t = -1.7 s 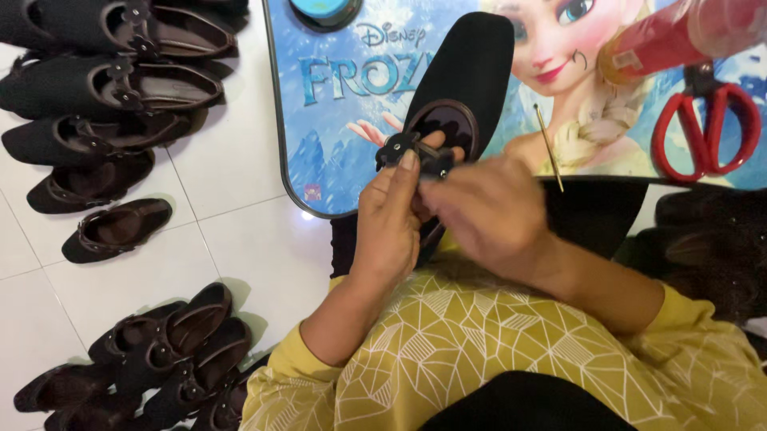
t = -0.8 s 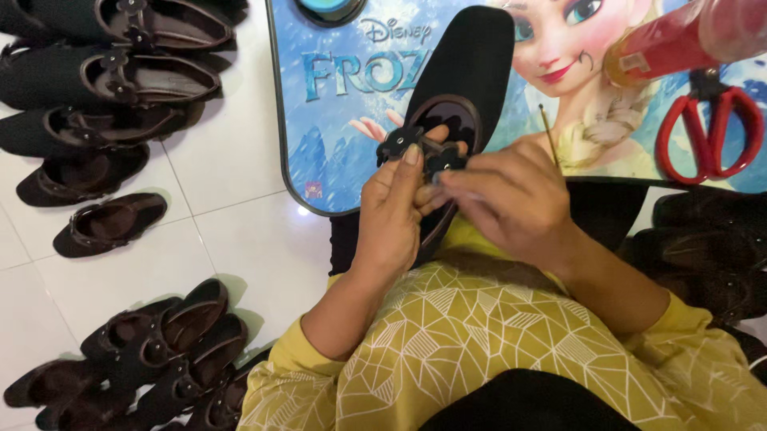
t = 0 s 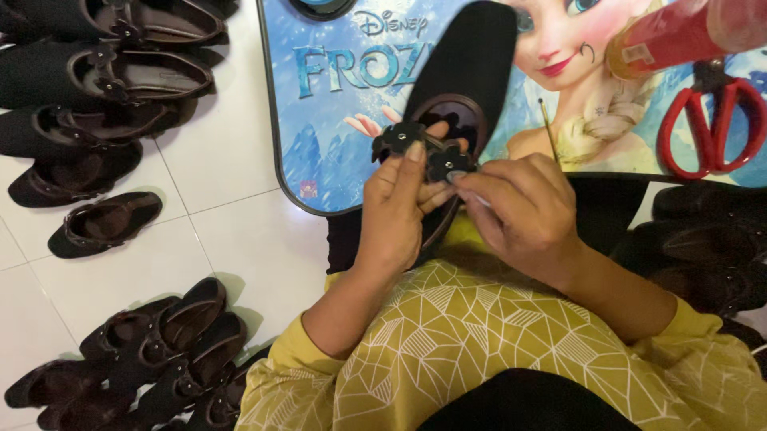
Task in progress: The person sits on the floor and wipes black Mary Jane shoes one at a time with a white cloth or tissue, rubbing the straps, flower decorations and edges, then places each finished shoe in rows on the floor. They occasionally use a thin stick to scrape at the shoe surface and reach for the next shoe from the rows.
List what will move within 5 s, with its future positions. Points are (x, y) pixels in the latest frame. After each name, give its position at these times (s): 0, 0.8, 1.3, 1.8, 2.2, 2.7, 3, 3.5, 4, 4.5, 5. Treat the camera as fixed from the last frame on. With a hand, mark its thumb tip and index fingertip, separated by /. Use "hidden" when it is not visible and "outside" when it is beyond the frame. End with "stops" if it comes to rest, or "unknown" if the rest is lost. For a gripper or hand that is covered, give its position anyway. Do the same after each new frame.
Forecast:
black Mary Jane shoe with flower strap: (453, 108) (439, 110) (406, 128) (406, 126) (405, 126) (402, 127) (391, 126) (385, 109) (409, 150) (413, 132) (417, 131)
white wiping cloth: (470, 188) (490, 210) (466, 192) (432, 181) (435, 159) (466, 139) (470, 157) (544, 132) (479, 159) (448, 184) (443, 174)
left hand: (416, 149)/(444, 132) (403, 145)/(435, 127) (385, 159)/(377, 118) (386, 163)/(383, 131) (388, 163)/(391, 141) (383, 162)/(385, 138) (366, 164)/(364, 133) (394, 205)/(387, 191) (380, 130)/(411, 140) (393, 158)/(427, 136) (387, 159)/(427, 134)
right hand: (471, 186)/(469, 173) (492, 188)/(488, 178) (468, 176)/(463, 152) (416, 171)/(412, 158) (423, 151)/(421, 138) (447, 131)/(449, 123) (450, 158)/(445, 148) (519, 129)/(521, 121) (462, 157)/(459, 144) (464, 168)/(463, 159) (454, 157)/(452, 149)

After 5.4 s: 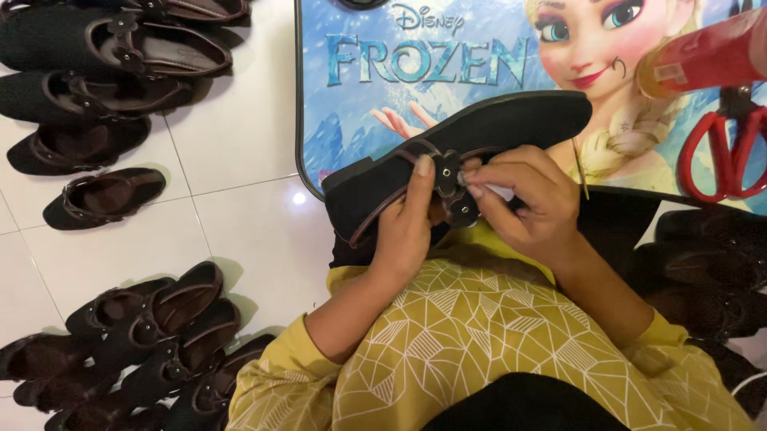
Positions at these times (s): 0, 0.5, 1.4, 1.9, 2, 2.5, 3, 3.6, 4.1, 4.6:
black Mary Jane shoe with flower strap: (449, 156) (451, 158) (449, 149) (448, 148) (446, 152) (434, 169) (443, 167) (458, 178) (434, 185) (450, 186)
white wiping cloth: (494, 189) (471, 204) (493, 209) (472, 208) (498, 198) (547, 147) (566, 111) (552, 153) hidden hidden
left hand: (419, 165)/(455, 167) (426, 171)/(453, 158) (451, 182)/(472, 174) (449, 179)/(469, 172) (446, 183)/(465, 170) (451, 197)/(459, 190) (480, 211)/(483, 190) (433, 203)/(409, 152) stops
right hand: (480, 181)/(481, 172) (464, 198)/(460, 188) (488, 201)/(487, 193) (488, 197)/(494, 191) (495, 188)/(497, 179) (535, 130)/(536, 124) (547, 95)/(542, 83) (541, 123)/(539, 118) (447, 189)/(436, 177) (455, 166)/(444, 159)

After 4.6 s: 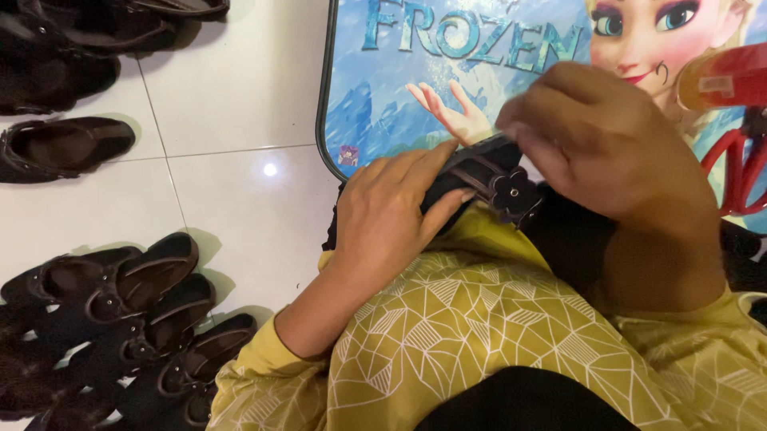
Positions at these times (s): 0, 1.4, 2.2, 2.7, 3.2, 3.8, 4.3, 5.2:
black Mary Jane shoe with flower strap: (485, 177) (478, 174) (461, 174) (455, 184) (473, 183) (543, 106) (553, 102) (633, 86)
white wiping cloth: hidden (666, 190) (712, 165) (694, 167) (753, 174) (571, 213) (589, 126) hidden
left hand: (464, 196)/(450, 141) (387, 186)/(406, 161) (395, 182)/(416, 153) (394, 185)/(411, 162) (403, 187)/(421, 169) (472, 124)/(490, 116) (482, 140)/(503, 119) (538, 171)/(552, 110)
right hand: (499, 156)/(490, 148) (701, 138)/(701, 140) (671, 149)/(698, 135) (676, 140)/(682, 128) (727, 151)/(736, 142) (558, 209)/(561, 193) (555, 192)/(559, 140) (643, 269)/(555, 162)

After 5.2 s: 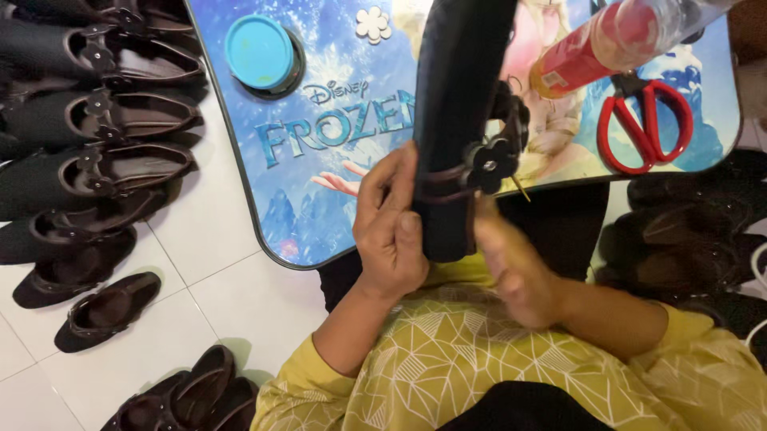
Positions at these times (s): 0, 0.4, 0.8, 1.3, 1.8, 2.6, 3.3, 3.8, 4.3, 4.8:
black Mary Jane shoe with flower strap: (461, 120) (452, 115) (382, 106) (409, 107) (481, 122) (447, 122) (462, 117) (438, 105) (447, 77) (420, 97)
white wiping cloth: hidden hidden (553, 190) (414, 173) (424, 182) (436, 194) (430, 220) (509, 217) (462, 225) (550, 172)
left hand: (417, 213)/(417, 158) (387, 213)/(387, 154) (314, 170)/(364, 131) (338, 181)/(373, 147) (404, 220)/(432, 161) (348, 180)/(394, 149) (349, 158)/(412, 133) (351, 148)/(429, 127) (384, 141)/(417, 111) (381, 150)/(377, 112)
right hand: (525, 268)/(446, 193) (479, 238)/(454, 213) (617, 204)/(629, 191) (446, 238)/(437, 168) (463, 173)/(453, 157) (423, 272)/(432, 227) (484, 241)/(485, 223) (535, 222)/(528, 190) (467, 226)/(466, 234) (566, 139)/(573, 130)

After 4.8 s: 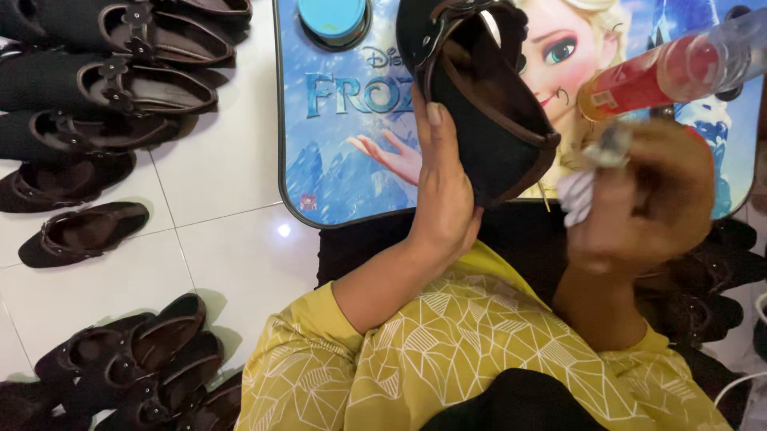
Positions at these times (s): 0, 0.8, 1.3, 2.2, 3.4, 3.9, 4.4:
black Mary Jane shoe with flower strap: (477, 84) (475, 90) (443, 93) (257, 142) (242, 235) (9, 329) outside
white wiping cloth: (590, 180) (519, 215) (545, 212) (443, 147) (437, 104) hidden hidden
left hand: (430, 124)/(426, 92) (424, 113)/(419, 88) (347, 115)/(439, 94) (186, 234)/(256, 180) (247, 272)/(230, 259) outside (28, 289)/outside
right hand: (613, 151)/(624, 143) (531, 209)/(527, 198) (566, 189)/(563, 176) (436, 133)/(437, 120) (427, 109)/(426, 103) (419, 76)/(424, 67) (439, 73)/(449, 60)

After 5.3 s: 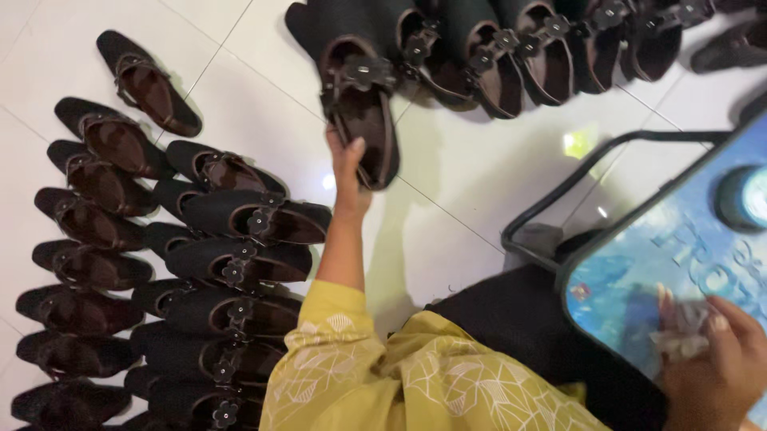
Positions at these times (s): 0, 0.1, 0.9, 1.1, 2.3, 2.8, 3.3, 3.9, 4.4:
white wiping cloth: (683, 333) (675, 329) hidden hidden hidden outside outside outside outside
black Mary Jane shoe with flower strap: (357, 90) (412, 103) (757, 305) outside outside outside outside outside outside
left hand: (361, 138)/(340, 109) (412, 159)/(398, 115) (723, 319)/(713, 266) (761, 327)/(758, 265) outside (755, 361)/(752, 308) (731, 372)/(729, 320) (746, 406)/(745, 341) (738, 397)/(744, 349)
right hand: (705, 323)/(704, 310) (697, 322)/(695, 303) outside (716, 389)/(732, 361) (644, 416)/(652, 409) outside (759, 402)/outside outside outside

